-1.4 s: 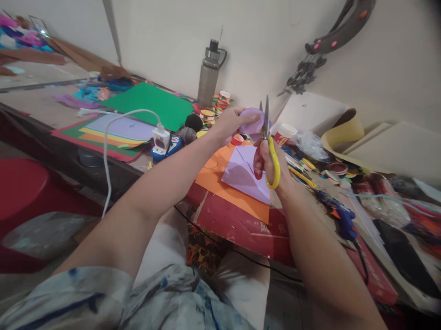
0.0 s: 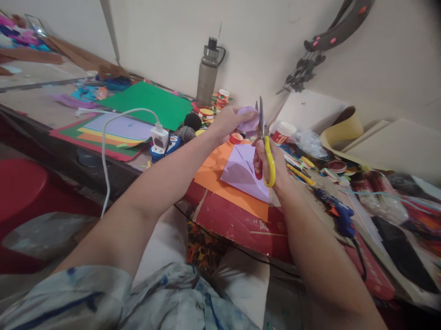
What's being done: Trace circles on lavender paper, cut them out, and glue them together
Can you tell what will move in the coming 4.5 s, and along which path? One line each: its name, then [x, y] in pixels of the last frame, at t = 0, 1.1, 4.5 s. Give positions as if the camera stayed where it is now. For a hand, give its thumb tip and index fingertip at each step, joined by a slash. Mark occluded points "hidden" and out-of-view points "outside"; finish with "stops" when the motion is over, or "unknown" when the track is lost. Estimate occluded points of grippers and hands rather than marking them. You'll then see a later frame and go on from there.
left hand: [261, 111]/[256, 116] [254, 114]/[251, 118] [244, 159]/[241, 152]

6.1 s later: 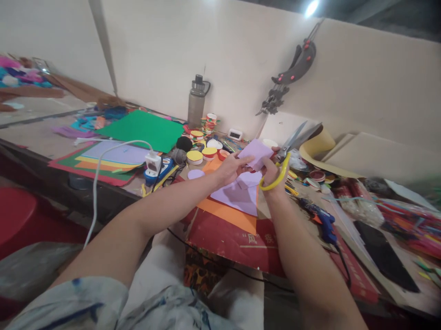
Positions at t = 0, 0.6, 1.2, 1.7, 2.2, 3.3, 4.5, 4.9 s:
small lavender paper square: [255, 154] [240, 139] [238, 136] [238, 136] [241, 140] stops
left hand: [261, 158]/[253, 156] [246, 140]/[239, 138] [245, 137]/[236, 133] [246, 137]/[237, 131] [250, 140]/[241, 137] [251, 143]/[242, 138] [248, 139]/[242, 138] [249, 138]/[242, 138]

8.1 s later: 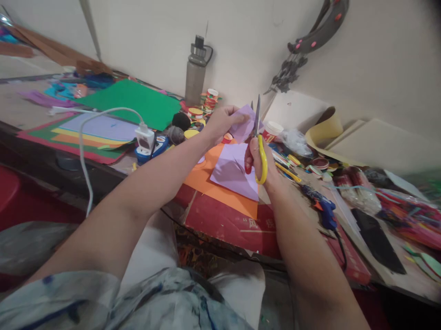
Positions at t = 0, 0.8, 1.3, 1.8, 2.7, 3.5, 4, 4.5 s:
left hand: [250, 117]/[240, 117] [248, 117]/[240, 116] [251, 103]/[248, 109] [255, 121]/[250, 117] [254, 116]/[246, 116] [251, 117]/[245, 117] stops

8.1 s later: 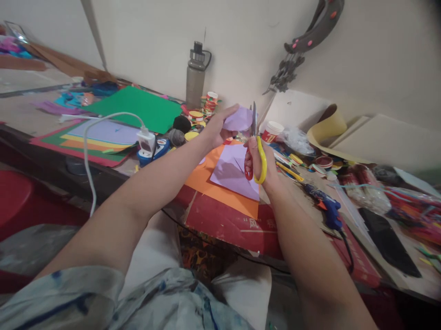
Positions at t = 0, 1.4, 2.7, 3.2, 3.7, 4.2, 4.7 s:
left hand: [241, 100]/[241, 112] [253, 122]/[246, 128] [254, 120]/[245, 125] [252, 120]/[245, 124] [254, 119]/[245, 124] [254, 122]/[246, 124] [251, 121]/[245, 125]

